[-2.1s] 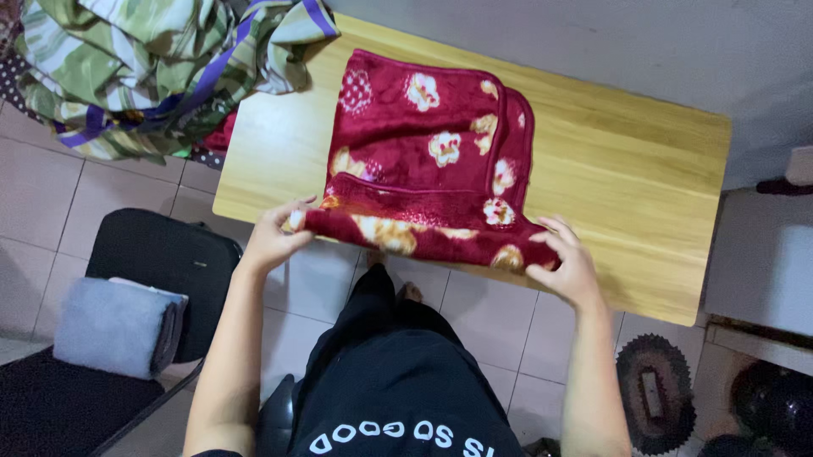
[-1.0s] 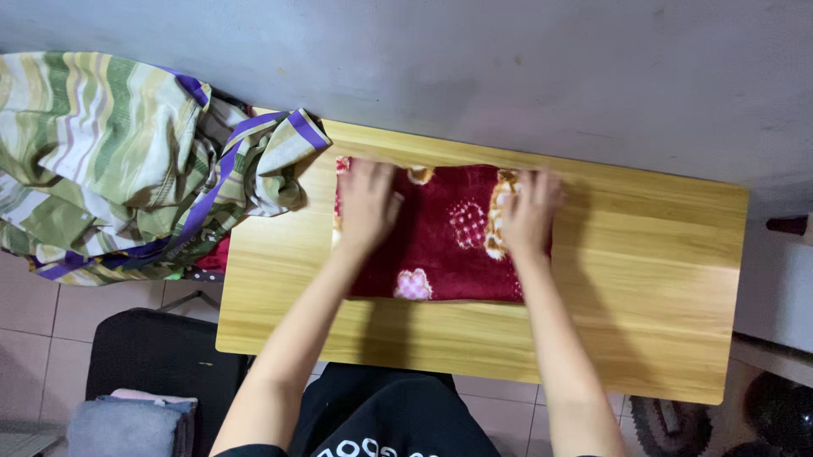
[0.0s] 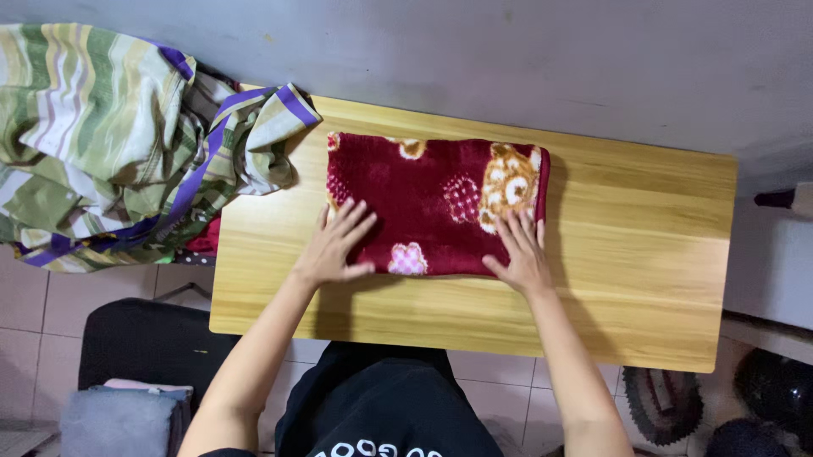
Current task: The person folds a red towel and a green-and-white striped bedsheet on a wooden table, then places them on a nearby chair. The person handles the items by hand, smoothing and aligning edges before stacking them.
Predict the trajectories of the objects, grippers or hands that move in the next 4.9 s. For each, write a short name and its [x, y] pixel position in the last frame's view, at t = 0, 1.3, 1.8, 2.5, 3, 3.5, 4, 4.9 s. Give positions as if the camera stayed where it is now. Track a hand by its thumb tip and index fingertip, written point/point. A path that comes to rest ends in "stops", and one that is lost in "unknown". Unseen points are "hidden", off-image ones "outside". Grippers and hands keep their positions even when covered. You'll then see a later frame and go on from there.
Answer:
red teddy-bear towel: [437, 206] [433, 270] [435, 240] [435, 236] [432, 237] [409, 229] [457, 227] [505, 234]
left hand: [374, 266]/[372, 215] [324, 186]/[330, 183] [342, 199]/[323, 192] [345, 245]/[323, 230] [336, 243]/[329, 231] [342, 248]/[339, 198] [448, 247]/[420, 183] [483, 213]/[493, 189]
right hand: [481, 258]/[498, 215] [545, 227]/[538, 221] [527, 221]/[557, 206] [485, 256]/[515, 231] [412, 213]/[432, 184] [393, 190]/[411, 162] [494, 222]/[493, 202] [530, 221]/[540, 219]

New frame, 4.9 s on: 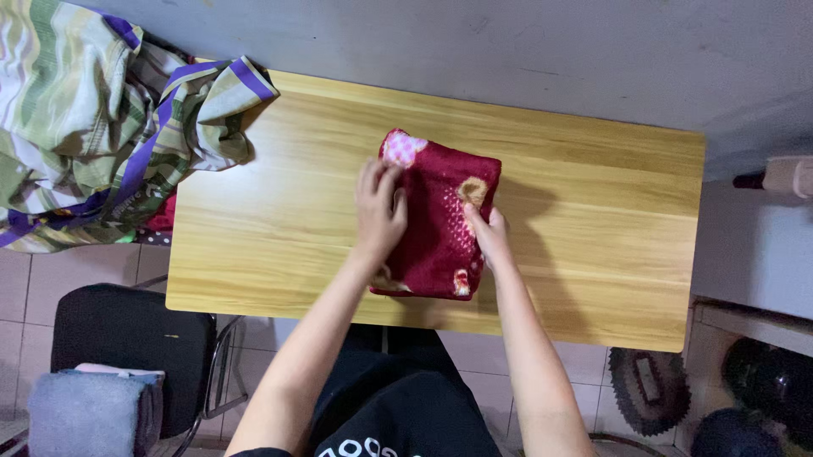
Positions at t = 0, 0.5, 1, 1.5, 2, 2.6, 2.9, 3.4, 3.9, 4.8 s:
red teddy-bear towel: [437, 218] [432, 217] [432, 217] [432, 217] [420, 229] [389, 280] [326, 320] [171, 407] outside [32, 439]
left hand: [403, 194]/[408, 168] [431, 201]/[432, 164] [432, 196]/[426, 158] [420, 245]/[412, 201] [376, 220]/[371, 204] [336, 289]/[361, 274] [275, 338]/[305, 310] outside/[154, 406] outside outside/[67, 442]
right hand: [467, 205]/[482, 205] [417, 190]/[428, 157] [448, 182]/[463, 154] [428, 223]/[470, 185] [446, 225]/[468, 204] [431, 262]/[414, 253] [365, 299]/[351, 279] [202, 354]/[203, 354] [93, 429]/[102, 430] [13, 410]/[28, 415]

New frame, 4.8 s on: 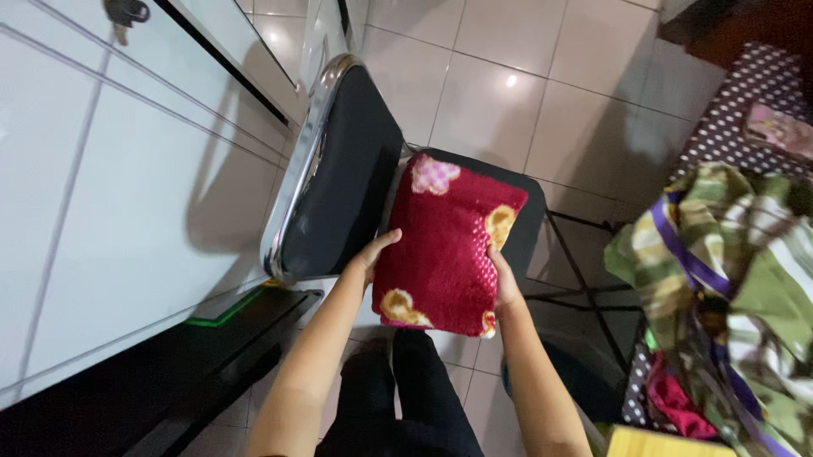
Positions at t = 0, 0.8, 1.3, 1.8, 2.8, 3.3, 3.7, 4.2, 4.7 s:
red teddy-bear towel: [445, 245] [414, 209] [429, 198] stops
left hand: [396, 234]/[409, 238] [400, 198]/[405, 170] [411, 197]/[411, 169] [403, 237]/[394, 199] [477, 321]/[483, 278] [560, 416]/[588, 378] outside/[712, 451] outside outside
right hand: [493, 246]/[472, 241] [418, 218]/[436, 187] [409, 220]/[422, 189] [423, 220]/[439, 191] [503, 329]/[536, 304] [581, 423]/[632, 416] outside outside outside

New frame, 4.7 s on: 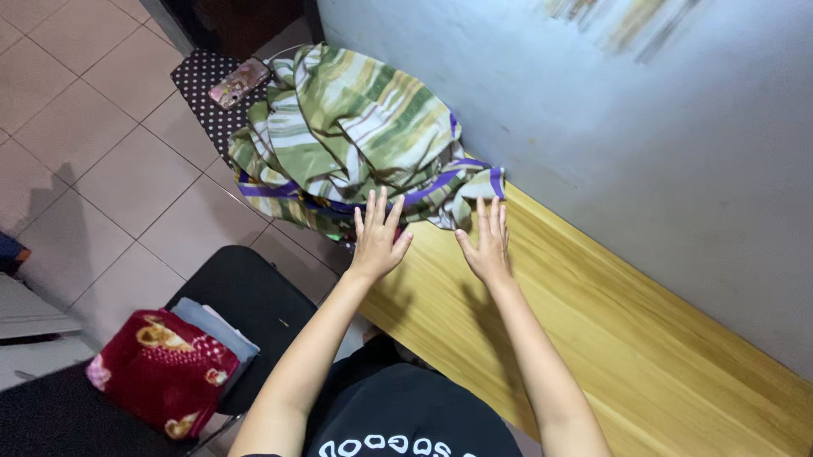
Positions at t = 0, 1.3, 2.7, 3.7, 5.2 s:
green-and-white striped sheet with purple trim: [356, 140] [339, 105] [676, 352] [651, 354] [590, 312]
left hand: [410, 236]/[400, 196] [363, 191]/[330, 139] [599, 298]/[615, 280] [595, 309]/[602, 318] [551, 287]/[548, 283]
right hand: [456, 234]/[481, 198] [430, 119]/[430, 110] outside [665, 352]/[663, 339] [620, 352]/[616, 351]

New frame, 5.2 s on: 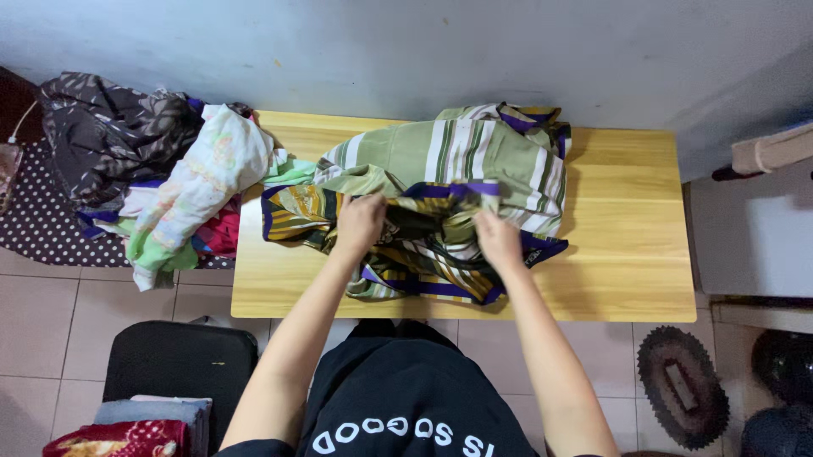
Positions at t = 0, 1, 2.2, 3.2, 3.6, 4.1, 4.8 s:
green-and-white striped sheet with purple trim: [432, 203] [416, 195] [397, 199] [408, 200] [411, 199] [389, 206] [395, 214]
left hand: [383, 206]/[382, 204] [373, 187]/[364, 175] [370, 183]/[360, 164] [338, 166]/[319, 139] [367, 209]/[357, 187] [403, 213]/[390, 182] [257, 173]/[264, 178]
right hand: [477, 218]/[478, 218] [453, 192]/[461, 169] [467, 164]/[446, 162] [409, 211]/[414, 170] [443, 194]/[439, 185] [496, 177]/[481, 157] [567, 192]/[563, 180]

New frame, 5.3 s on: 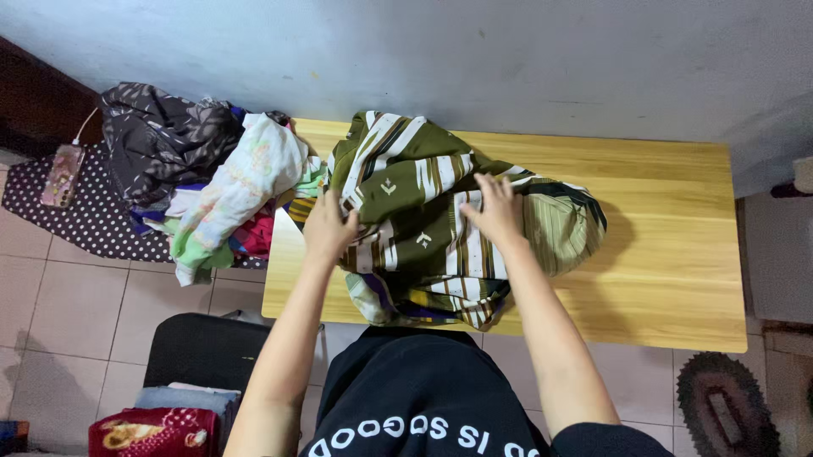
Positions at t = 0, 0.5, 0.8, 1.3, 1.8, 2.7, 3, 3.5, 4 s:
green-and-white striped sheet with purple trim: [432, 218] [431, 217] [433, 217] [430, 222] [435, 249] [461, 248] [456, 241] [451, 255] [445, 270]
left hand: [356, 211]/[342, 200] [398, 220]/[393, 189] [397, 221]/[395, 194] [437, 255]/[438, 239] [449, 188]/[440, 178] [313, 125]/[314, 116] [252, 123]/[241, 121] [328, 121]/[332, 116] [416, 175]/[429, 157]
right hand: [461, 207]/[477, 178] [467, 280]/[458, 271] [468, 271]/[472, 270] [460, 239]/[457, 245] [528, 212]/[523, 199] [768, 154]/[766, 116] outside [634, 176]/[625, 121] [455, 209]/[443, 199]

